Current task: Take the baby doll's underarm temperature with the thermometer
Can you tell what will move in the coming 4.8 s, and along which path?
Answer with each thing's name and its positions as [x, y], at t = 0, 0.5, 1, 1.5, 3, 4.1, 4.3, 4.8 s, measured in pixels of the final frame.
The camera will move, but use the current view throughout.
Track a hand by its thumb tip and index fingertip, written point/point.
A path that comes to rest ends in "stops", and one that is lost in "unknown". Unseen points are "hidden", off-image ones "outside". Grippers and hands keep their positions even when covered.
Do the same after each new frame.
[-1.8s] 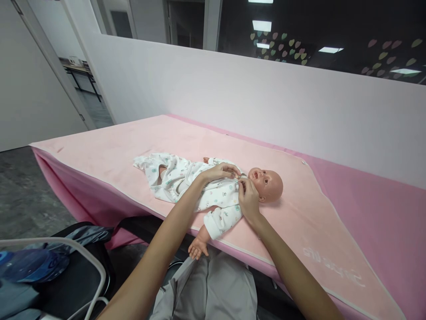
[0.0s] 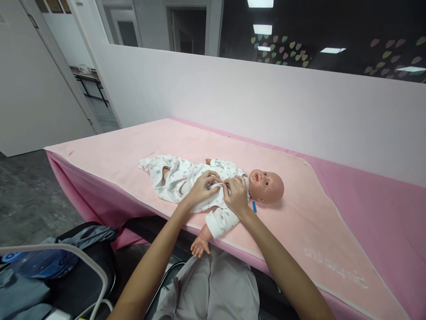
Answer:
left hand: [220, 186]/[223, 184] [219, 187]/[224, 183] [219, 188]/[224, 184] [219, 187]/[224, 186] [220, 183]/[221, 186] [203, 190]/[206, 185] stops
right hand: [225, 184]/[223, 187] [226, 185]/[222, 186] [226, 187]/[222, 188] [225, 187]/[222, 187] [224, 184]/[222, 186] [211, 188]/[208, 184] [210, 188]/[209, 188] [213, 187]/[209, 187]

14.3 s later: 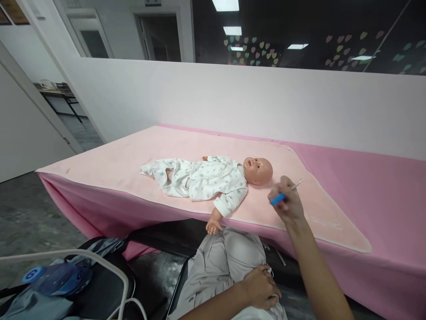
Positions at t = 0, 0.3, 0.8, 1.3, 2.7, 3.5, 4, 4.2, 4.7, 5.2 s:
thermometer with blue end: [285, 193] [251, 196] [253, 194] [253, 188] stops
left hand: [275, 301]/[277, 295] [275, 301]/[277, 295] [280, 308]/[289, 309] [231, 159]/[232, 166] [232, 163]/[234, 164] [220, 167]/[220, 169] [223, 173]/[223, 169] stops
right hand: [263, 185]/[266, 198] [248, 189]/[255, 198] [257, 195]/[250, 193] [233, 167]/[229, 162] [236, 166]/[234, 159] [236, 168]/[231, 164] stops

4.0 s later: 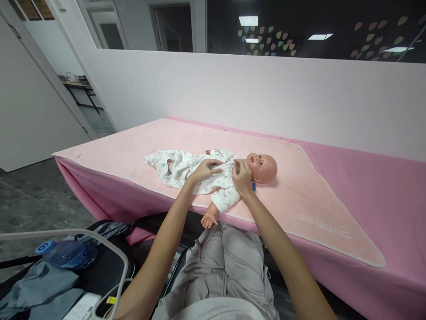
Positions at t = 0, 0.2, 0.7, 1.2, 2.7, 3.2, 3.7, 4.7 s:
left hand: [223, 169]/[224, 165] [224, 171]/[224, 165] [223, 169]/[223, 165] [223, 169]/[221, 166] [222, 173]/[224, 168] [220, 171]/[218, 167] [205, 173]/[206, 172] [207, 173]/[208, 172]

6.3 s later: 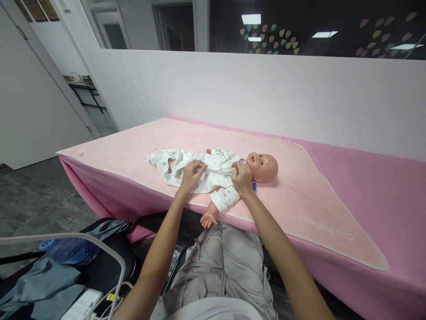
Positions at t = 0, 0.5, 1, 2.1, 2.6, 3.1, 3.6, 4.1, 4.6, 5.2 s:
left hand: [205, 165]/[204, 169] [238, 168]/[239, 165] [228, 150]/[221, 160] [226, 153]/[223, 161] [220, 154]/[224, 147] [222, 156]/[222, 155] stops
right hand: [237, 171]/[231, 168] [240, 171]/[234, 164] [259, 208]/[257, 204] [233, 156]/[231, 159] [234, 158]/[230, 160] [234, 160]/[230, 162] [262, 157]/[258, 155] [270, 155]/[264, 156] [274, 160]/[261, 159] [273, 162]/[264, 160]

